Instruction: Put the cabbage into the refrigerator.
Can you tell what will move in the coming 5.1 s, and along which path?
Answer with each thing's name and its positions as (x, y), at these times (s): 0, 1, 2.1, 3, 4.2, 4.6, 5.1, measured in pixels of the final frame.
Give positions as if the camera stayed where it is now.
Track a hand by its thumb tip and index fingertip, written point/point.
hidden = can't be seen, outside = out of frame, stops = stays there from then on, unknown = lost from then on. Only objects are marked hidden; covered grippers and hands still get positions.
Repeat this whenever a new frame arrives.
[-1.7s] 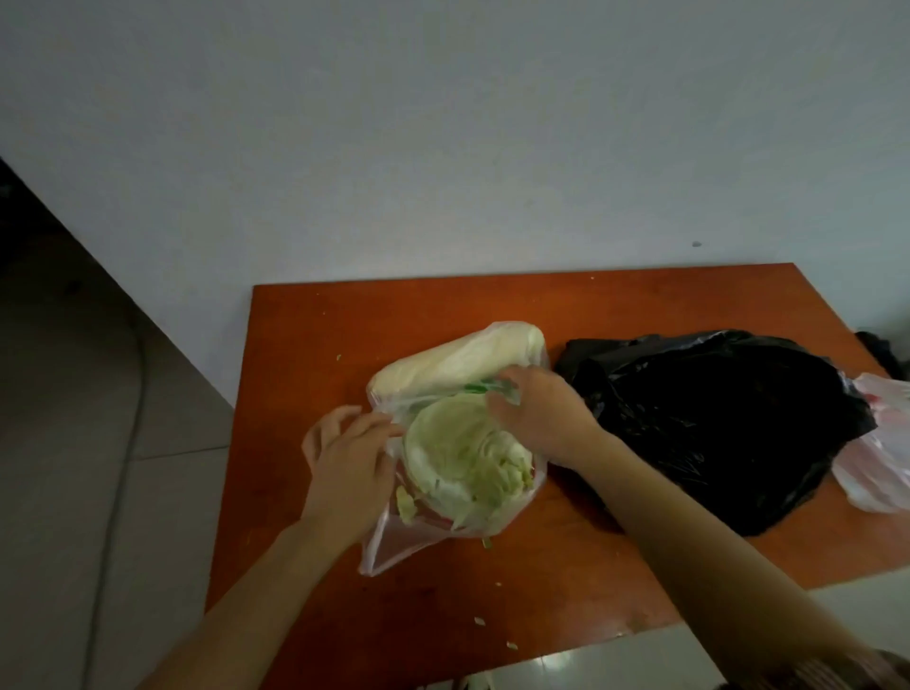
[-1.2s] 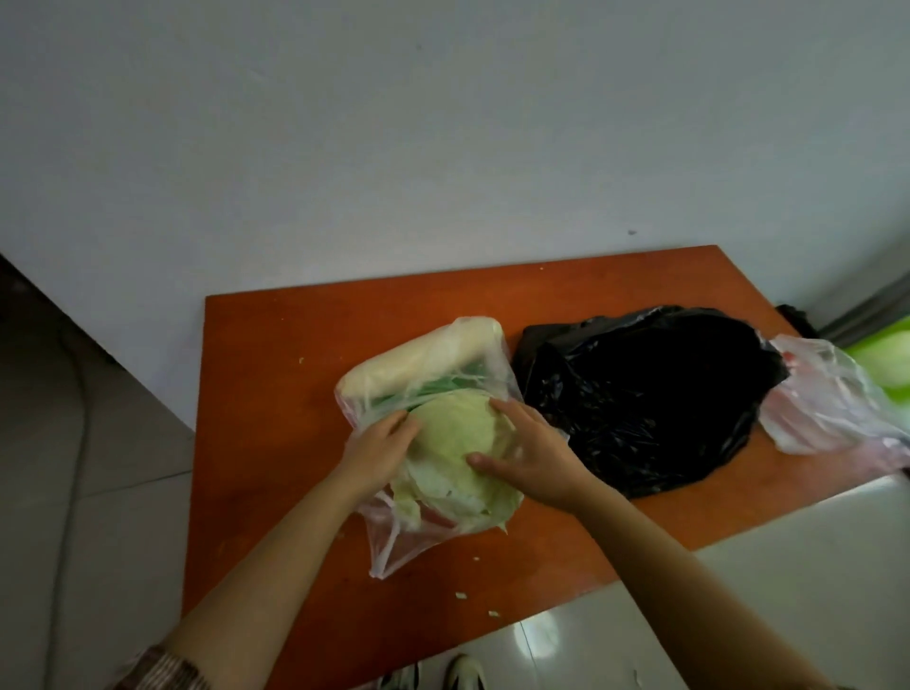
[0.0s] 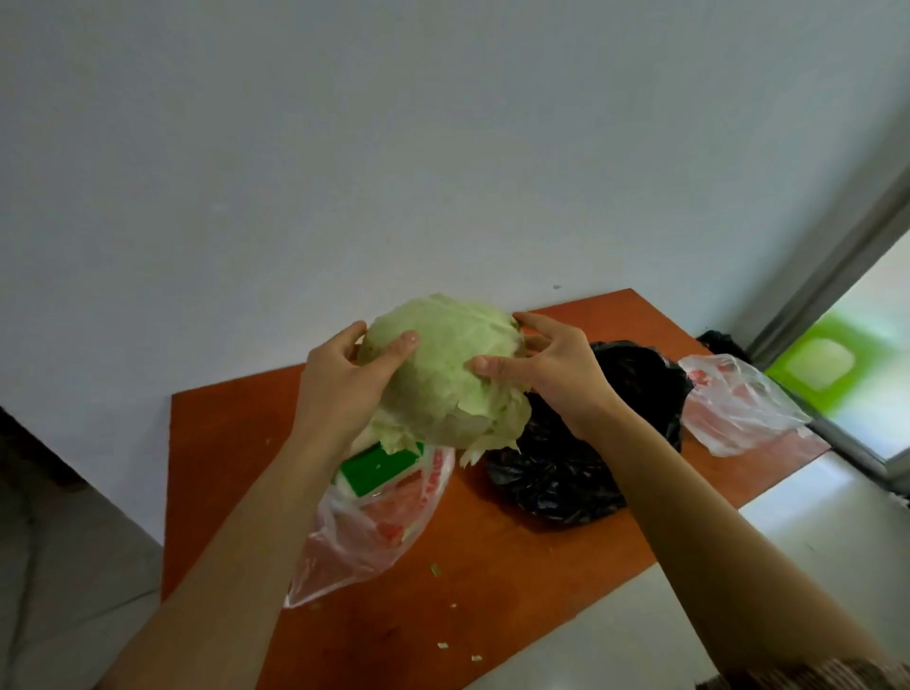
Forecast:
green cabbage: (444, 373) outside hidden hidden hidden hidden hidden
left hand: (418, 331)/(367, 313) outside unknown
right hand: (478, 372)/(497, 332) outside unknown

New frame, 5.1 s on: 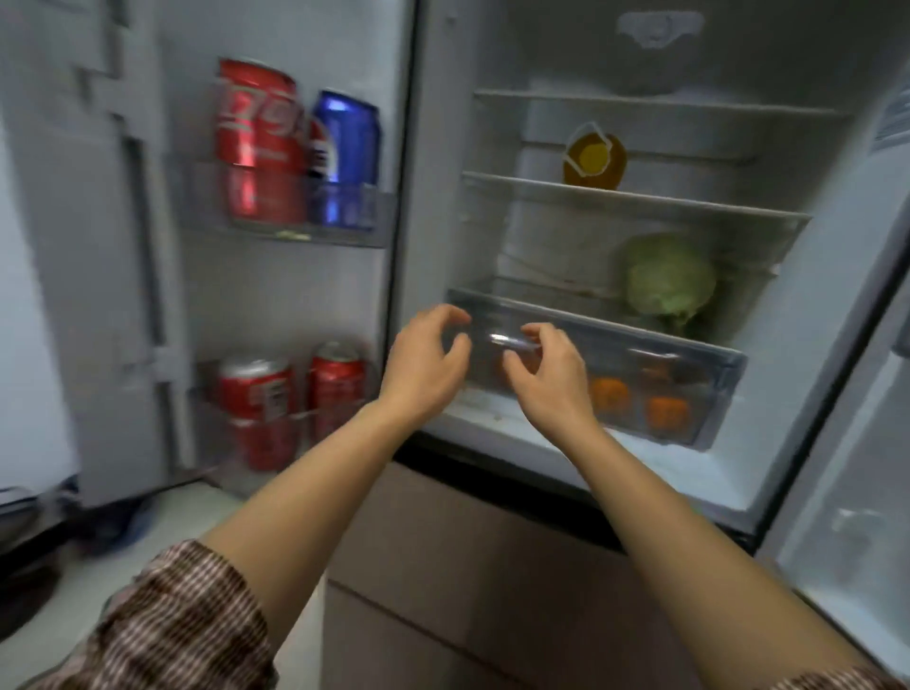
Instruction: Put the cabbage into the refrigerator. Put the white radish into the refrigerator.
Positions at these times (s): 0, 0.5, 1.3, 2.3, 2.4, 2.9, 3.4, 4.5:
left hand: (460, 337)/(468, 322) outside unknown
right hand: (507, 349)/(519, 330) outside unknown

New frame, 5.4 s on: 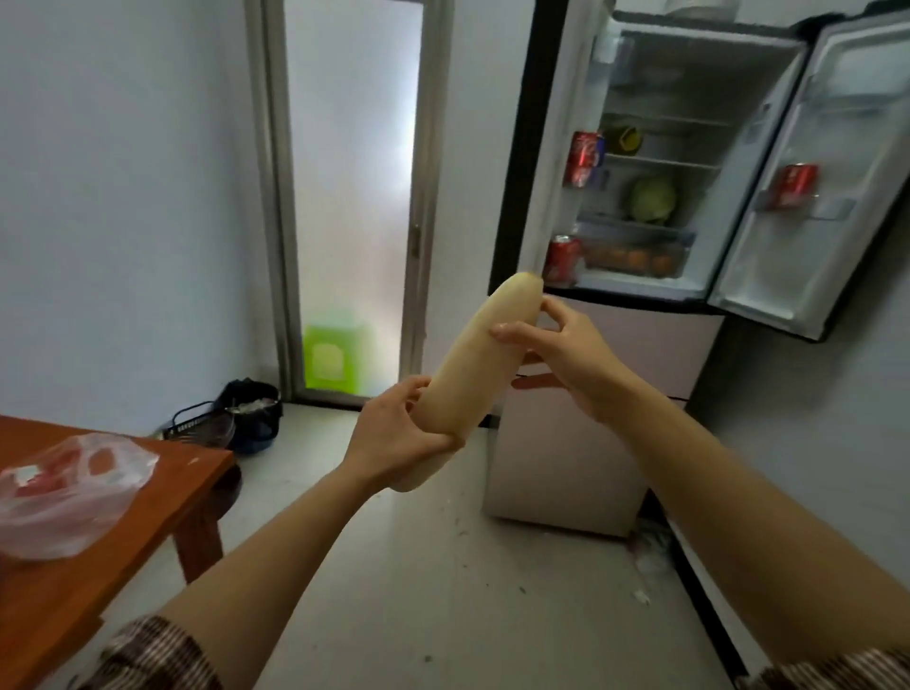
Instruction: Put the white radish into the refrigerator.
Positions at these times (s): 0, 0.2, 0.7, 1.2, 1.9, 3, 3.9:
white radish: (469, 377) (570, 330) (670, 244) (692, 200) (645, 198) (639, 202) (685, 203)
left hand: (461, 443)/(442, 387) (558, 387)/(540, 343) (651, 290)/(648, 253) (671, 230)/(659, 212) (640, 188)/(633, 194) (630, 201)/(626, 203) (578, 244)/(576, 239)
right hand: (492, 326)/(508, 296) (586, 293)/(602, 270) (677, 224)/(697, 209) (697, 189)/(716, 176) (648, 203)/(655, 193) (643, 217)/(650, 211) (590, 253)/(589, 245)

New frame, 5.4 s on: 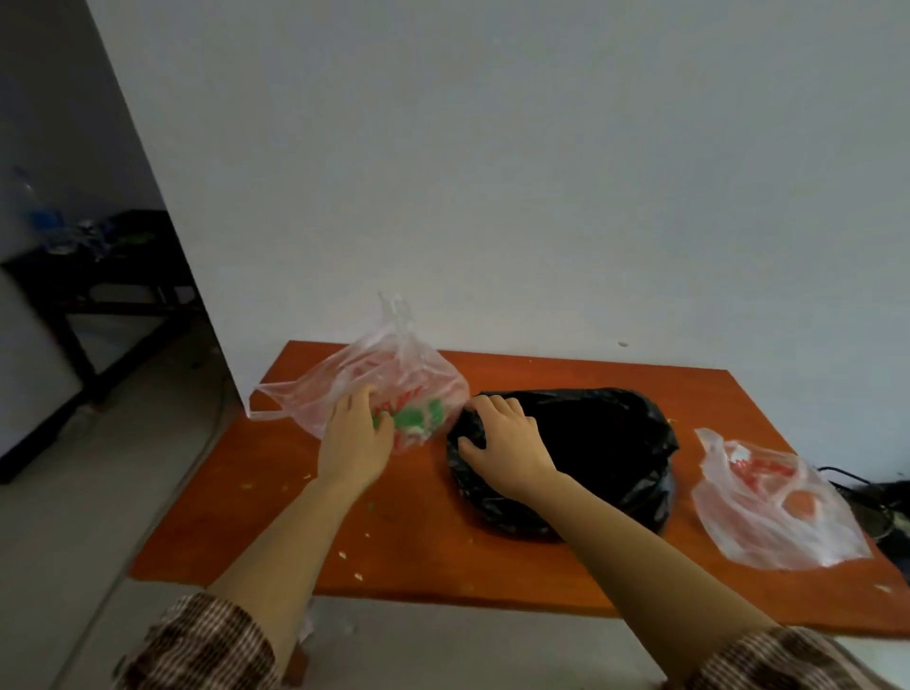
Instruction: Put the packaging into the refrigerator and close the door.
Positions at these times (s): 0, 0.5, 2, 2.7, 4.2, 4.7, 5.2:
green and white package: (412, 417) (412, 417) (382, 367) (534, 395) hidden hidden hidden
clear plastic bag with red print: (373, 384) (373, 384) (348, 417) (319, 385) hidden hidden hidden
left hand: (387, 409)/(378, 382) (335, 369)/(349, 360) (326, 441)/(337, 399) (425, 366)/(437, 348) unknown
right hand: (461, 431)/(467, 404) (362, 345)/(372, 313) (359, 350)/(383, 330) (542, 363)/(568, 367) unknown

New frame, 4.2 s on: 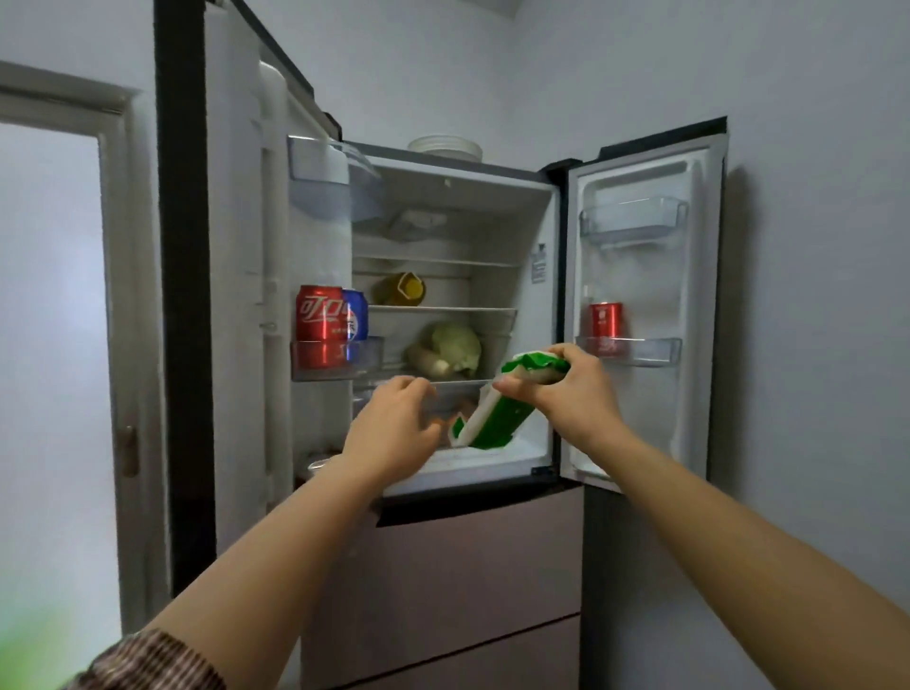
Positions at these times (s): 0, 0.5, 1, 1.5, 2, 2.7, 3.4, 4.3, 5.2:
green and white package: (505, 400) (506, 293) (478, 234) (448, 246) (434, 255) (460, 258) (460, 258) (460, 258) hidden
left refrigerator door: (270, 313) (270, 313) (270, 313) (270, 313) (270, 313) (270, 313) (270, 313) (315, 318) (344, 321)
right refrigerator door: (644, 313) (644, 313) (644, 313) (644, 313) (644, 313) (644, 313) (644, 313) (661, 310) (585, 316)
left hand: (439, 417)/(437, 387) (465, 315)/(453, 293) (430, 267)/(418, 245) (419, 258)/(410, 259) (417, 257)/(408, 257) (463, 326)/(448, 317) (407, 387)/(369, 331) (494, 361)/(479, 305) (466, 374)/(465, 324)
right hand: (496, 383)/(526, 362) (500, 283)/(518, 270) (467, 229)/(492, 217) (437, 248)/(452, 240) (441, 252)/(445, 251) (508, 321)/(510, 306) (616, 378)/(621, 341) (586, 347)/(584, 306) (572, 340)/(607, 286)

